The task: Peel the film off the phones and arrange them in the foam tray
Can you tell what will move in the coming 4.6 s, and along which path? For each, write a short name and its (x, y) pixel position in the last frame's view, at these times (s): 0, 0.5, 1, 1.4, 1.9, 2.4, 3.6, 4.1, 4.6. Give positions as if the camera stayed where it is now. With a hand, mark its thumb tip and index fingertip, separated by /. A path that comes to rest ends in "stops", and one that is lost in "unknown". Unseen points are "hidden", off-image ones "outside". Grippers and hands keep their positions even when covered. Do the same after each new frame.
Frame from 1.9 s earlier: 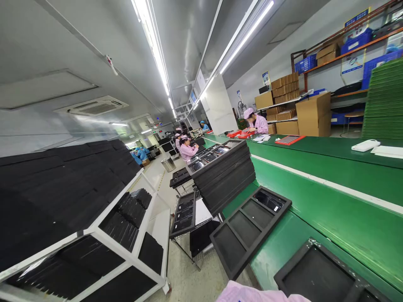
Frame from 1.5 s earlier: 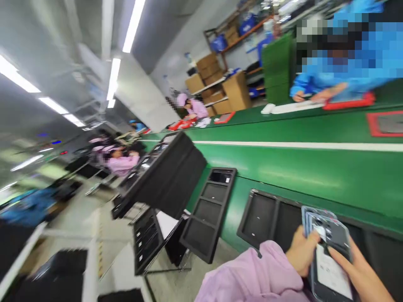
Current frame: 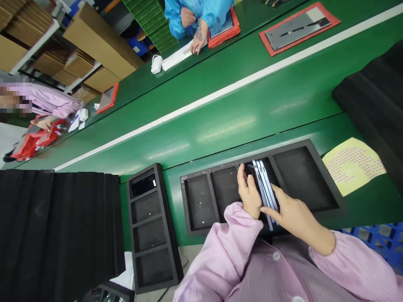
blue smartphone: (261, 193) (256, 195) (259, 180) (284, 216) (280, 225) (280, 227) (282, 223) (287, 229) (261, 198)
blue smartphone: (264, 193) (260, 194) (264, 178) (280, 210) (279, 219) (279, 221) (281, 217) (289, 223) (266, 197)
blue smartphone: (267, 192) (263, 194) (269, 177) (279, 203) (277, 214) (277, 216) (279, 212) (290, 218) (270, 196)
blue smartphone: (270, 191) (266, 193) (274, 176) (277, 195) (273, 202) (272, 202) (273, 201) (290, 207) (274, 195)
left hand: (249, 172)/(243, 164) (251, 162)/(255, 160) (261, 162)/(259, 157) (278, 246)/(260, 185) (268, 204)/(263, 197) (268, 205)/(263, 198) (270, 208)/(262, 197) (264, 200)/(276, 196) (258, 189)/(257, 189)
right hand: (262, 204)/(264, 184) (274, 196)/(263, 185) (275, 212)/(260, 227) (277, 217)/(279, 194) (278, 231)/(278, 207) (279, 233)/(276, 208) (278, 228)/(278, 207) (295, 229)/(301, 218) (268, 200)/(276, 197)

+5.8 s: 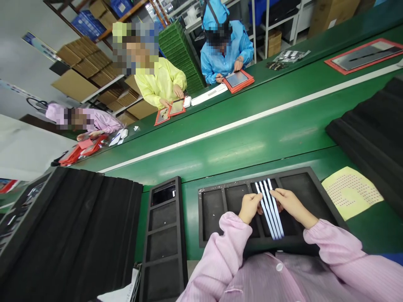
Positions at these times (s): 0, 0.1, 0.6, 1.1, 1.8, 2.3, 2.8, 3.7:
blue smartphone: (265, 211) (265, 212) (265, 211) (270, 203) (295, 271) (289, 274) (291, 265) (306, 205)
blue smartphone: (269, 210) (269, 211) (269, 210) (275, 206) hidden hidden hidden (262, 256)
left hand: (265, 188)/(259, 205) (263, 186)/(258, 205) (266, 191)/(259, 205) (285, 227)/(269, 220) (291, 280)/(288, 243) outside/(282, 265) (263, 243)/(270, 228) (255, 247)/(255, 229)
right hand: (263, 188)/(275, 201) (263, 188)/(274, 201) (262, 190)/(277, 201) (261, 197)/(271, 180) (292, 221)/(278, 193) unknown

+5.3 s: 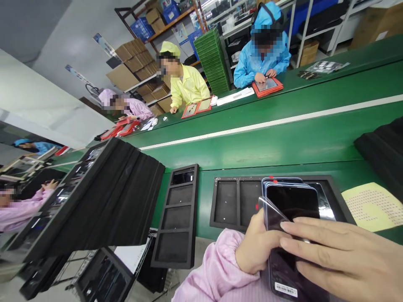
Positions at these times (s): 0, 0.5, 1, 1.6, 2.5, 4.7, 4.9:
blue smartphone: (294, 235) (303, 244) (294, 242) (289, 233) (292, 204) (252, 189) (252, 189)
blue smartphone: hidden hidden hidden hidden (252, 218) (262, 207) (254, 202)
blue smartphone: hidden hidden hidden hidden (248, 182) (232, 209) (215, 211)
left hand: (297, 238)/(291, 218) (306, 251)/(298, 224) (293, 231)/(289, 215) (277, 204)/(279, 202) (239, 201)/(243, 200) (233, 204)/(230, 197) (213, 208)/(210, 201)
right hand: (324, 277)/(299, 272) (317, 260)/(303, 275) (327, 256)/(296, 222) (288, 192)/(300, 201) (292, 190)/(303, 194) (262, 200)/(270, 204) (256, 197)/(264, 203)

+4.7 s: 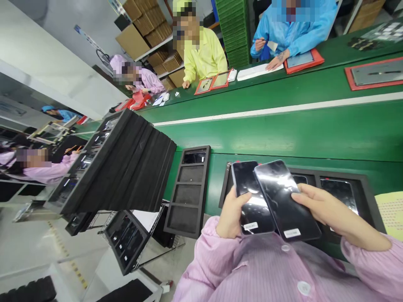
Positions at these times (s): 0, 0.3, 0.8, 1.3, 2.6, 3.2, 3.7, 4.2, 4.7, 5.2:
blue smartphone: (340, 197) (340, 197) (340, 197) (340, 197) (340, 197) (373, 213) hidden hidden hidden hidden
blue smartphone: (301, 180) (301, 180) (301, 180) (301, 180) (301, 180) (322, 204) hidden hidden hidden hidden
blue smartphone: (286, 201) (270, 192) (263, 180) (263, 180) (263, 180) (278, 195) hidden hidden hidden hidden
blue smartphone: (251, 198) (231, 197) (286, 217) (295, 207) (236, 187) (237, 184) outside hidden hidden hidden
black four-slot foam tray: (296, 199) (296, 199) (296, 199) (296, 199) (296, 199) (281, 196) hidden outside stops
blue smartphone: hidden hidden hidden hidden hidden hidden (249, 186) (240, 185) (234, 185) (239, 185)
blue smartphone: hidden hidden hidden hidden hidden hidden (349, 209) (349, 209) (336, 202) (335, 202)
left hand: (254, 193)/(249, 185) (230, 194)/(226, 186) (288, 224)/(286, 206) (290, 200)/(286, 200) (234, 176)/(234, 177) unknown
right hand: (287, 194)/(292, 198) (272, 188)/(280, 195) (289, 161)/(285, 164) (345, 252)/(312, 256) (315, 231)/(309, 226) (305, 229)/(312, 226) unknown

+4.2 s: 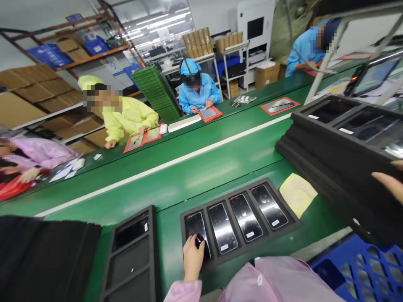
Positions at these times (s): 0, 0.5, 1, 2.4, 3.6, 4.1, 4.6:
left hand: (201, 241)/(198, 235) (192, 246)/(191, 232) (232, 227)/(221, 214) (252, 235)/(243, 220) (196, 276)/(202, 270) (198, 251)/(203, 247) (206, 245)/(212, 242)
right hand: (354, 172)/(367, 176) (269, 203)/(269, 199) (245, 214)/(247, 207) (296, 216)/(294, 214) unknown

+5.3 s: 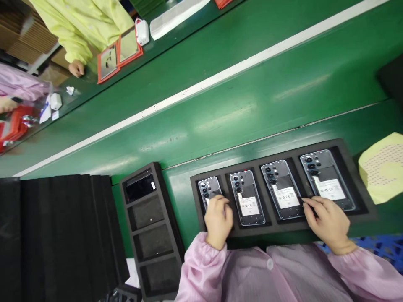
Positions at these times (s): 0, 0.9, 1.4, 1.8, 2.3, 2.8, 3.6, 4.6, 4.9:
blue smartphone: (212, 197) (220, 202) (216, 208) (255, 208) (259, 211) (269, 192) (306, 209) (290, 201) (289, 202)
blue smartphone: (247, 198) (247, 198) (247, 198) (240, 185) (251, 195) (268, 197) (303, 202) (285, 202) (285, 203)
blue smartphone: (282, 190) (282, 190) (282, 190) (276, 193) (282, 198) (291, 204) (309, 218) (295, 201) (295, 202)
blue smartphone: (327, 180) (329, 182) (287, 194) (284, 191) (287, 195) (300, 218) (309, 224) (297, 199) (297, 200)
left hand: (223, 205)/(227, 201) (209, 188)/(208, 194) (212, 193)/(210, 190) (244, 189)/(242, 188) (255, 192)/(249, 190) unknown
right hand: (305, 202)/(301, 199) (334, 182)/(335, 184) (291, 189)/(293, 192) (284, 184)/(288, 183) (285, 187)/(284, 185) (296, 212)/(285, 184) (299, 210)/(296, 187) (294, 209)/(287, 188) (298, 207)/(287, 189)

